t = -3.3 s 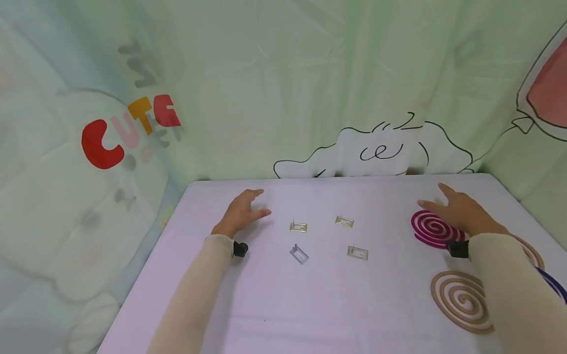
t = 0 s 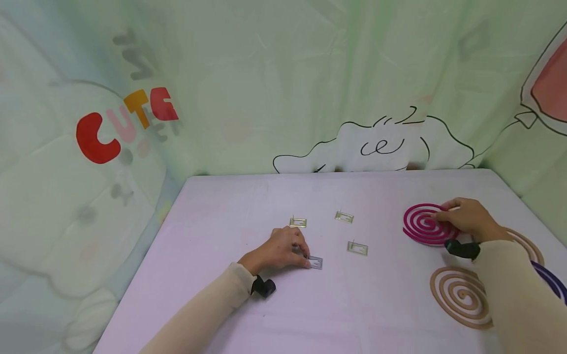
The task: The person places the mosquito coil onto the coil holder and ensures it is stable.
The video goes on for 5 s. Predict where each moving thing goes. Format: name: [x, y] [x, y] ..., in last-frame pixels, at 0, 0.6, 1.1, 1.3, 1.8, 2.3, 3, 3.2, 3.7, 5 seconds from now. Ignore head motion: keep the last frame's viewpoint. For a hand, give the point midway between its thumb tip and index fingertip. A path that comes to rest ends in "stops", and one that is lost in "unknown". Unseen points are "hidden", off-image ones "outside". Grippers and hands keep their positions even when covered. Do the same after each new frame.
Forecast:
magenta mosquito coil: hidden [423, 226] [416, 228] [412, 230] [401, 237] [394, 245] [388, 248] [388, 249] [385, 254] [351, 266]
silver metal coil holder: [313, 263] [319, 265] [325, 267] stops
left hand: [322, 262] [329, 265] [334, 269] [334, 269] [336, 270] [337, 270] [338, 269] [334, 270] [330, 279] [332, 286]

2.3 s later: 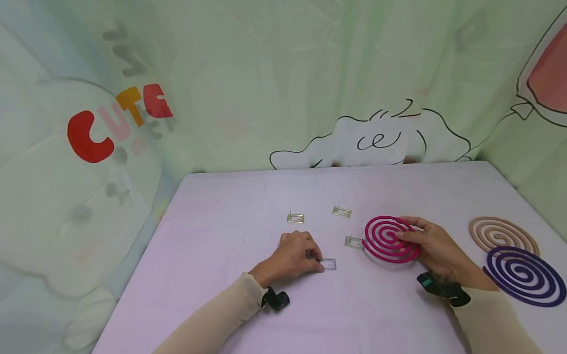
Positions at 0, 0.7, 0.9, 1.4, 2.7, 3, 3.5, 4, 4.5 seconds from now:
magenta mosquito coil: [392, 239] [386, 243] [386, 243] [383, 248] [349, 260] [345, 261] [341, 263] [337, 262] [333, 263]
left hand: [335, 266] [336, 264] [331, 265] [328, 275] [330, 282] stops
right hand: [408, 225] [404, 227] [403, 228] [400, 232] [363, 243] [360, 244] [356, 246] [351, 246] [348, 247]

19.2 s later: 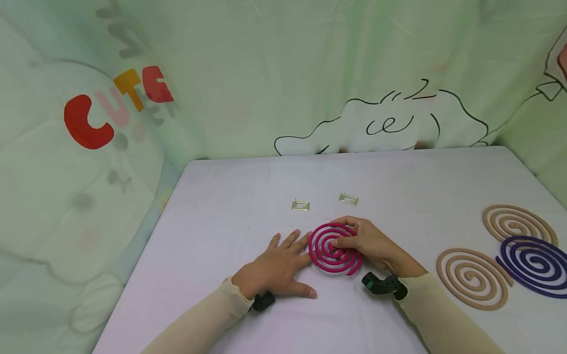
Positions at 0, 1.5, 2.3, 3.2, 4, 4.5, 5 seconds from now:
left hand: [334, 271] [329, 245] [330, 258] [330, 268] [325, 253] [327, 240] [326, 244]

